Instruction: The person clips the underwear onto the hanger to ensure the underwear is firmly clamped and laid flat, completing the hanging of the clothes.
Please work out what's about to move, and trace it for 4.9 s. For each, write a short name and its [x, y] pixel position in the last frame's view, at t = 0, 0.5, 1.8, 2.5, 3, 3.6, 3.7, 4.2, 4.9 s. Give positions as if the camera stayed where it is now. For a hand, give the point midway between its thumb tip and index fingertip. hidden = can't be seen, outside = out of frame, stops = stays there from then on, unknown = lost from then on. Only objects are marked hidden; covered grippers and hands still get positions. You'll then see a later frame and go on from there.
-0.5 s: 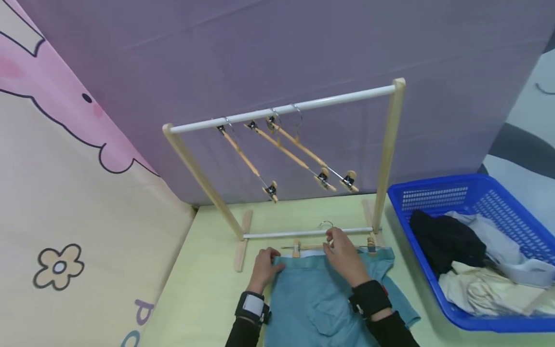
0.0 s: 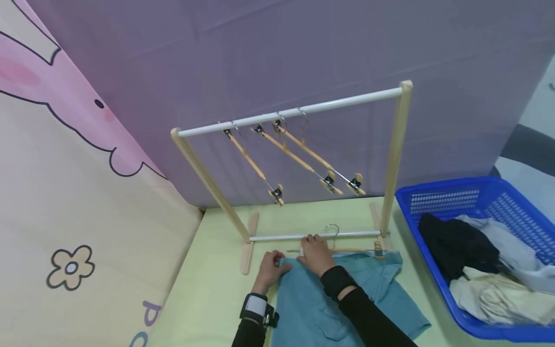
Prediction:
right hand: [301, 251] [295, 249] [289, 247] [289, 243] stops

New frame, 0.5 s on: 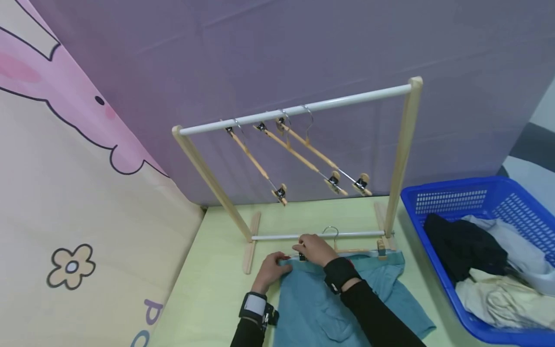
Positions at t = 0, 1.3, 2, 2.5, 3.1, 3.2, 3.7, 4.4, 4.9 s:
right hand: [298, 249] [292, 247] [291, 242] stops

